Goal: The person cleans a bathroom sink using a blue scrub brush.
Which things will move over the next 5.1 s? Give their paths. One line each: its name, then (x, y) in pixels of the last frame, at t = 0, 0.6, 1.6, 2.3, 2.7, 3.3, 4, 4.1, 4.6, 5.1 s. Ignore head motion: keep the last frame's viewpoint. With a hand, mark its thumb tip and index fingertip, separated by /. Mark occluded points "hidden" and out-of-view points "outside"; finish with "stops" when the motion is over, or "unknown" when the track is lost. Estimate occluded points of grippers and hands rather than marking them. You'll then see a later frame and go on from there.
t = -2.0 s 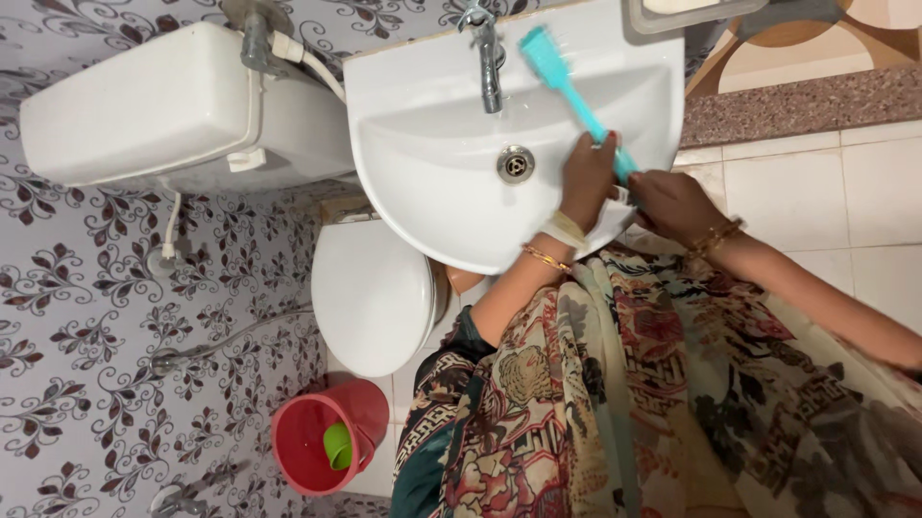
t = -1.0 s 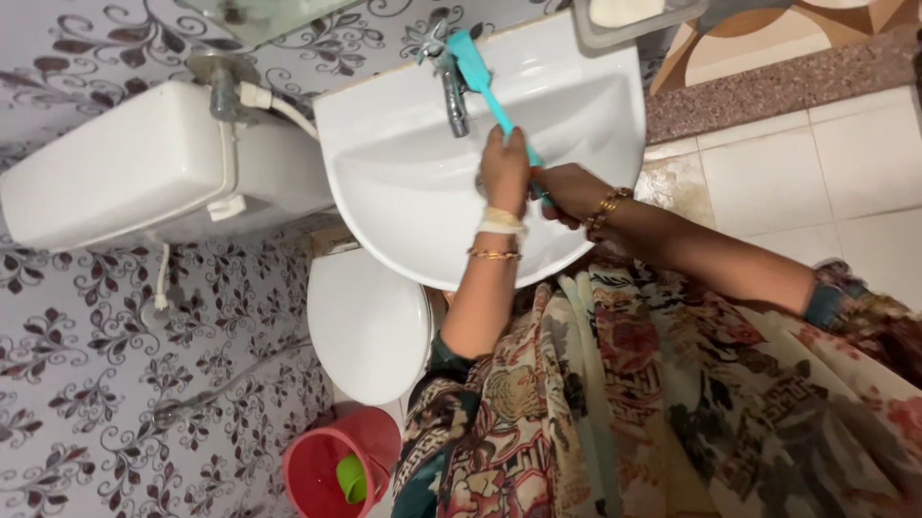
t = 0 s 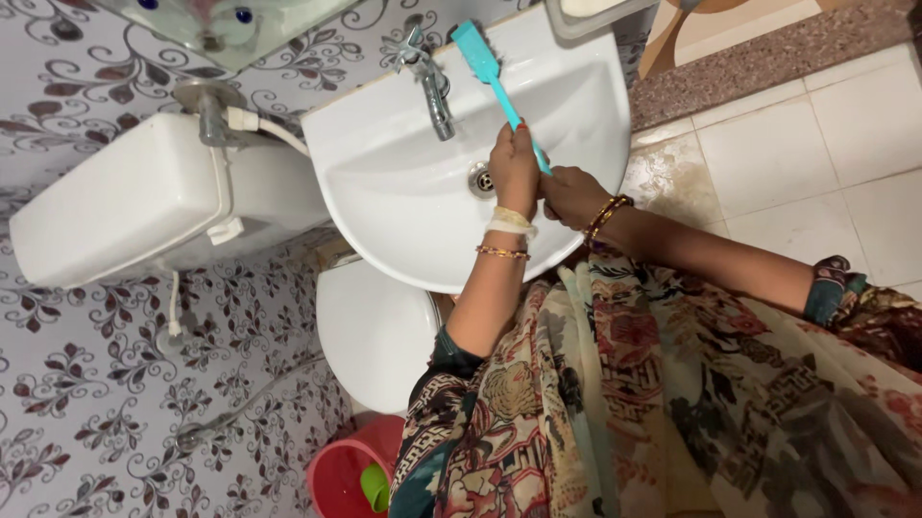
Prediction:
blue scrub brush: (503, 101) (569, 94) (486, 141) (493, 148) (496, 136) (532, 112) (530, 114) (506, 116) (508, 141) (481, 143)
left hand: (523, 132)/(532, 134) (578, 125)/(591, 115) (509, 165)/(513, 169) (521, 166)/(514, 171) (520, 145)/(511, 148) (559, 120)/(557, 127) (545, 142)/(560, 148) (526, 146)/(543, 151) (526, 169)/(541, 180) (500, 168)/(511, 180)
right hand: (538, 175)/(539, 204) (591, 172)/(607, 184) (527, 212)/(534, 240) (508, 207)/(507, 238) (508, 193)/(505, 226) (549, 171)/(551, 205) (560, 181)/(575, 203) (547, 184)/(564, 205) (545, 213)/(560, 232) (524, 212)/(534, 230)

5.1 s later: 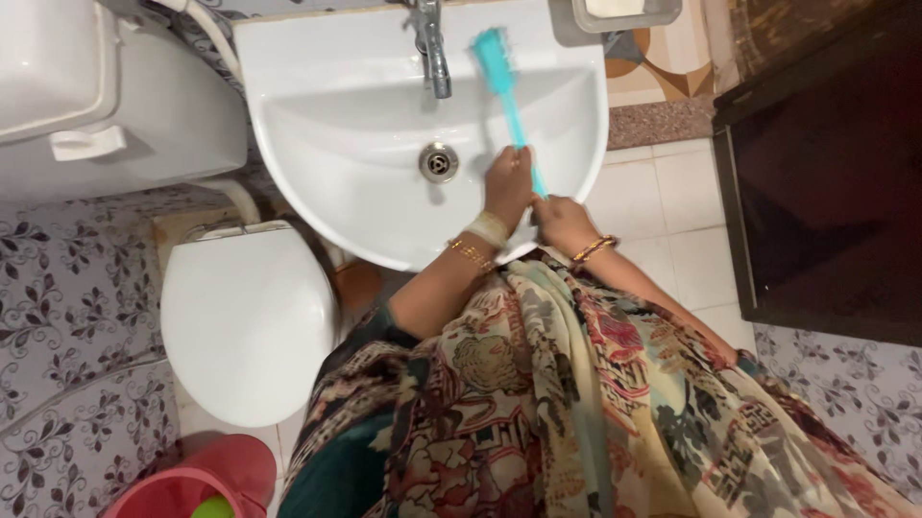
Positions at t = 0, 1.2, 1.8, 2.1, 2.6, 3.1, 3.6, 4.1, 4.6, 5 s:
blue scrub brush: (511, 114) (487, 104) (503, 111) (499, 122) (497, 123) (460, 117) (435, 109) (426, 93) (425, 76) (399, 70)
left hand: (529, 144)/(531, 160) (512, 140)/(509, 142) (528, 146)/(527, 152) (521, 160)/(516, 162) (515, 158)/(511, 162) (487, 172)/(472, 155) (434, 137)/(436, 131) (439, 125)/(444, 129) (427, 100)/(425, 102) (407, 84)/(405, 94)
right hand: (538, 196)/(537, 218) (516, 163)/(518, 194) (538, 168)/(534, 199) (524, 184)/(524, 217) (520, 187)/(522, 221) (496, 209)/(491, 245) (483, 223)/(476, 229) (437, 182)/(432, 193) (425, 158)/(432, 188) (425, 126)/(419, 152)

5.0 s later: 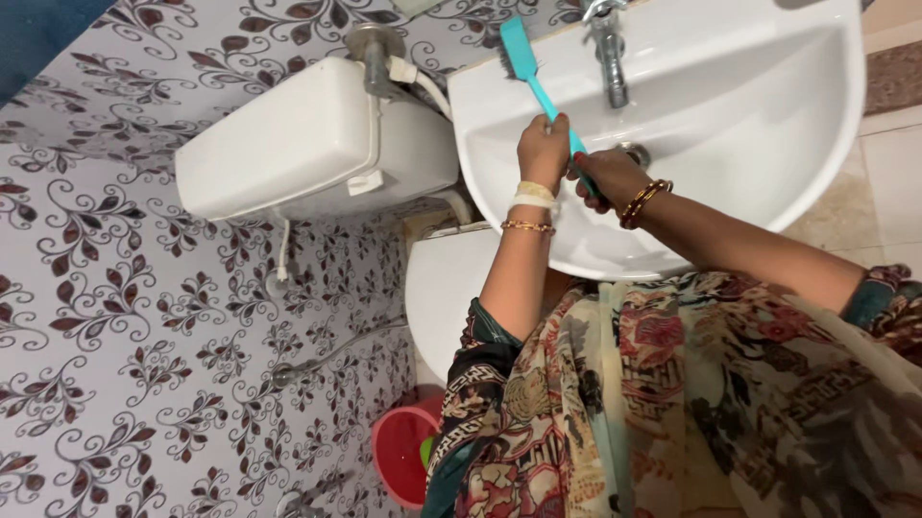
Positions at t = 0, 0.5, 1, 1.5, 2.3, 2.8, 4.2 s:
blue scrub brush: (547, 105) (530, 126) (566, 110) (556, 105) (568, 129) (613, 126) (500, 138)
left hand: (557, 114)/(557, 122) (553, 129)/(558, 143) (586, 122)/(592, 142) (572, 125)/(584, 125) (581, 153)/(591, 153) (621, 154)/(628, 153) (517, 145)/(526, 160)
right hand: (572, 154)/(567, 178) (572, 155)/(591, 184) (603, 150)/(610, 191) (586, 160)/(593, 190) (597, 184)/(614, 218) (640, 187)/(646, 225) (542, 169)/(559, 193)

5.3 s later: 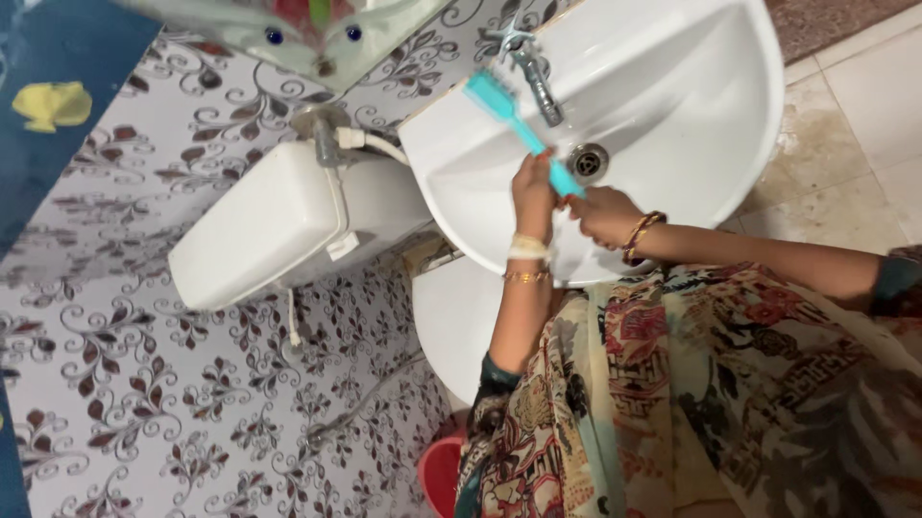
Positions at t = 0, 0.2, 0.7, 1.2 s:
blue scrub brush: (527, 135) (495, 157) (543, 190) (671, 116)
left hand: (542, 158)/(556, 153) (514, 167)/(529, 166) (559, 195)/(573, 203) (704, 137)/(699, 146)
right hand: (568, 199)/(574, 219) (550, 198)/(558, 217) (602, 221)/(619, 234) (742, 168)/(737, 200)

